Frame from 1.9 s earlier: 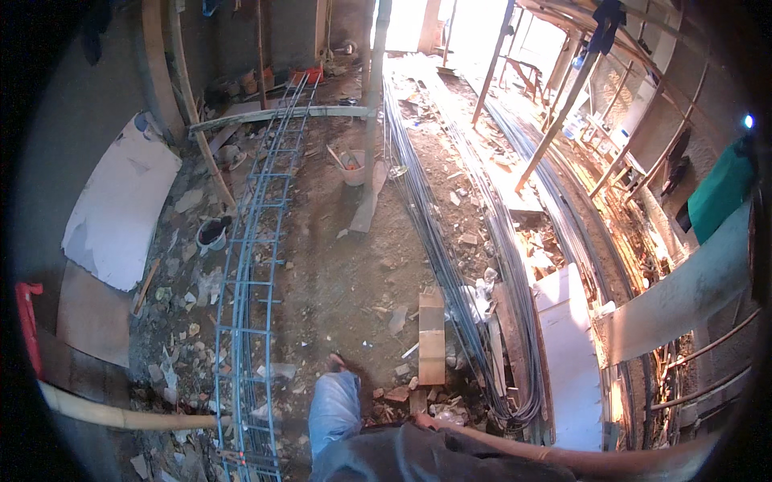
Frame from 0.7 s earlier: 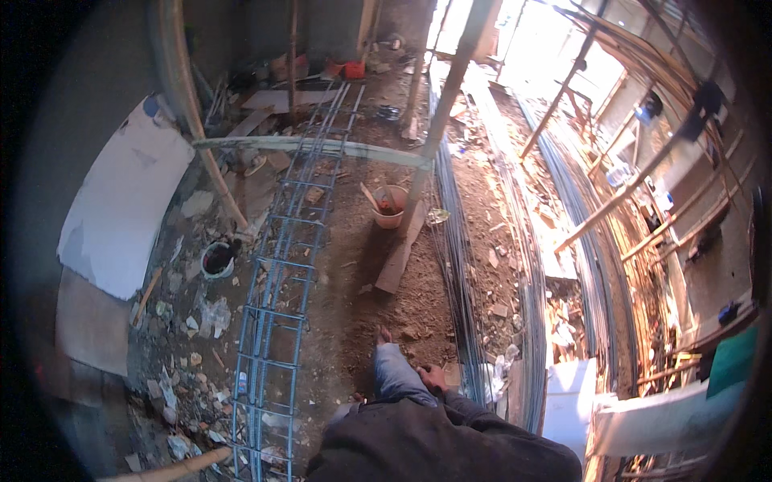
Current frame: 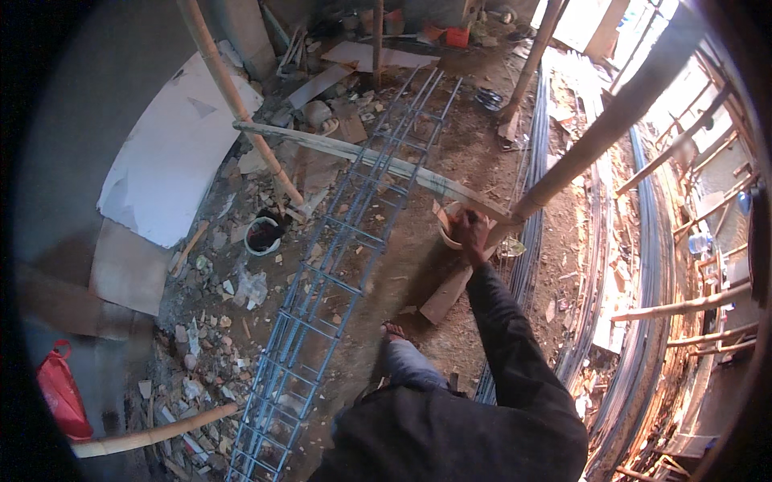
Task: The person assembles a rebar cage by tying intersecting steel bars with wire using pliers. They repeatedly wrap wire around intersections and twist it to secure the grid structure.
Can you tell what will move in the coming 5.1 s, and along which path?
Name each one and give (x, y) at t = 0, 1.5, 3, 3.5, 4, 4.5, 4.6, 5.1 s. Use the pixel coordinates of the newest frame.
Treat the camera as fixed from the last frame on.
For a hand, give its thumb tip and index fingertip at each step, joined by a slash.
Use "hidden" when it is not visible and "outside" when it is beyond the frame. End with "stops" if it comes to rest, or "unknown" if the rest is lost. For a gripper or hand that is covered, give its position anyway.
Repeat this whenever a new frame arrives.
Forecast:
thin metal tie wire: hidden (459, 182) outside outside outside outside outside outside
left hand: (331, 388)/(325, 394) (350, 388)/(351, 396) outside outside outside outside stops
right hand: (462, 211)/(465, 210) (465, 166)/(463, 175) outside outside outside outside stops

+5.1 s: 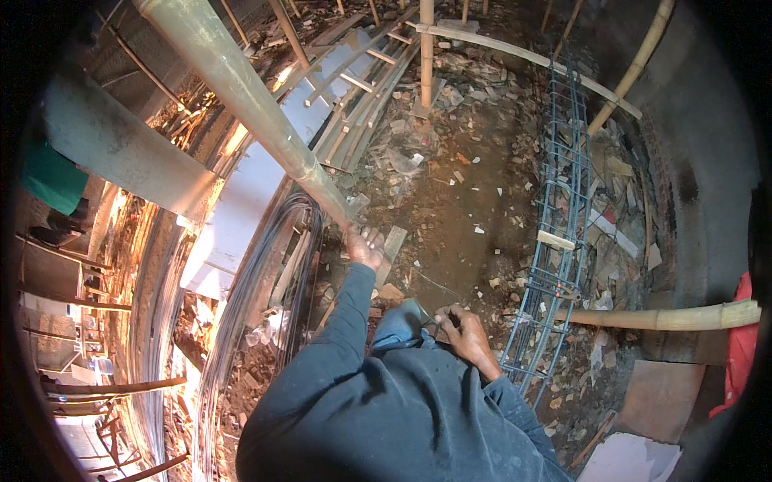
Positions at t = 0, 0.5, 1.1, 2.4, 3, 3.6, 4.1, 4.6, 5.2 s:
thin metal tie wire: (439, 287) (454, 268) (468, 292) (419, 182) (418, 116) (469, 79) (505, 47) (537, 102) (540, 173)
left hand: (354, 219)/(363, 221) (353, 218)/(363, 216) (354, 221)/(359, 214) (397, 135)/(402, 143) (361, 68)/(365, 75) (422, 33)/(419, 40) (501, 9)/(500, 11) (569, 80)/(564, 83) (551, 170)/(550, 181)
right hand: (438, 317)/(441, 313) (472, 291)/(475, 285) (469, 296)/(470, 293) (429, 195)/(425, 192) (448, 137)/(440, 137) (492, 90)/(485, 92) (506, 63)/(504, 62) (520, 121)/(518, 129) (537, 170)/(534, 180)

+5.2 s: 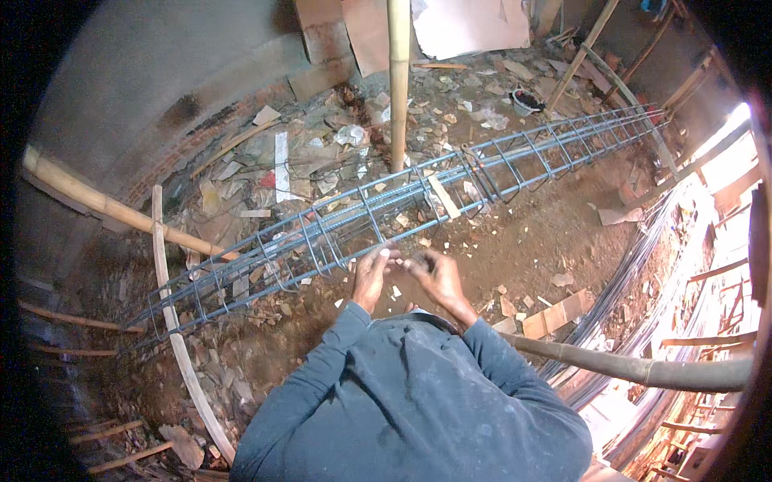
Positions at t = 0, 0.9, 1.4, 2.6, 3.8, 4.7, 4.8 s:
short flat wooden spacer stick: (444, 196) (438, 195) (392, 181) (392, 185) (391, 185) (417, 233) (416, 237)
thin metal tie wire: (399, 259) (462, 204) (420, 176) (419, 180) (418, 185) (443, 226) (441, 231)
right hand: (410, 263)/(416, 260) (450, 212)/(455, 198) (412, 179)/(414, 174) (412, 186)/(408, 174) (408, 186)/(405, 174) (433, 238)/(428, 225) (433, 240)/(428, 228)

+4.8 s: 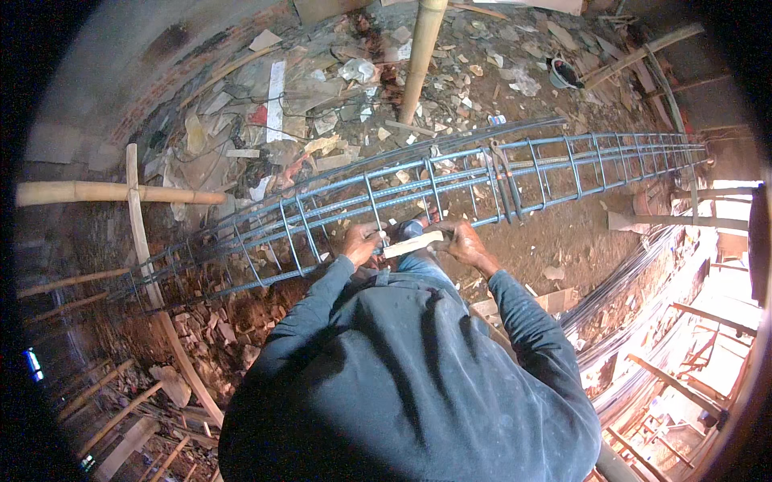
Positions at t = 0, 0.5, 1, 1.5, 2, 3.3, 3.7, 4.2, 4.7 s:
short flat wooden spacer stick: (414, 243) (414, 244) (414, 243) (413, 242) (414, 210) (397, 174) stops
thin metal tie wire: (444, 239) (443, 238) (443, 238) (444, 237) (451, 212) (428, 172) stops
right hand: (432, 249)/(430, 232) (432, 250)/(429, 232) (432, 249)/(430, 230) (433, 248)/(431, 230) (436, 217)/(434, 198) (419, 176)/(420, 158) (419, 175)/(417, 160) stops

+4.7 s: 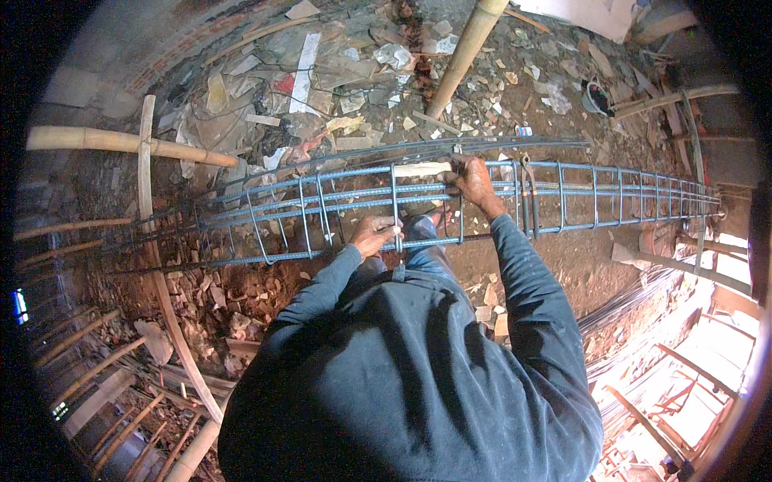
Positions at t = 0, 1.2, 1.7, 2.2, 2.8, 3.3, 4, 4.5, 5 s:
short flat wooden spacer stick: (423, 170) (430, 243) (489, 209) stops
thin metal tie wire: (456, 174) (463, 245) (504, 239) (501, 244) (426, 285) (398, 264) (395, 276) (392, 250) (392, 293)
left hand: (398, 230)/(401, 227) (400, 226)/(402, 223) (401, 226)/(402, 223) (396, 225)/(396, 220) (392, 254)/(392, 237) (386, 245)/(381, 229) (391, 270)/(396, 274) (380, 235)/(387, 232) (382, 268)/(382, 261)
right hand: (442, 176)/(443, 161) (448, 249)/(448, 233) (487, 227)/(500, 223) (491, 228)/(516, 226) (429, 290)/(428, 280) (402, 274)/(400, 267) (401, 284)/(398, 277) (406, 278)/(397, 267) (398, 312)/(393, 307)

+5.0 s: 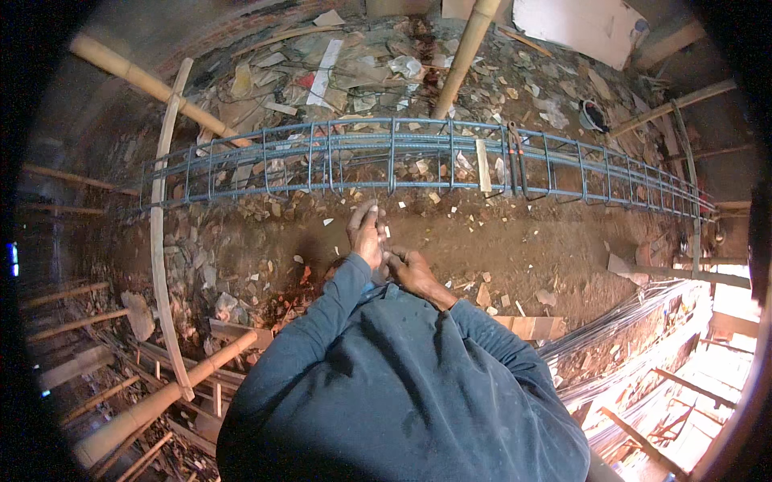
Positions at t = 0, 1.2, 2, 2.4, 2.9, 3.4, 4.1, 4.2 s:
thin metal tie wire: (382, 236) (396, 183) (401, 186) (401, 191) (411, 203) (408, 209) stops
left hand: (375, 208)/(375, 203) (391, 191)/(393, 192) (403, 196)/(401, 196) (399, 195)/(403, 198) (402, 204)/(400, 204) (396, 211)/(394, 208) stops
right hand: (387, 256)/(382, 256) (402, 166)/(400, 163) (408, 175)/(406, 173) (412, 190)/(409, 189) (416, 206)/(416, 204) (411, 205)/(414, 205) (407, 214)/(408, 216) (411, 209)/(411, 208)

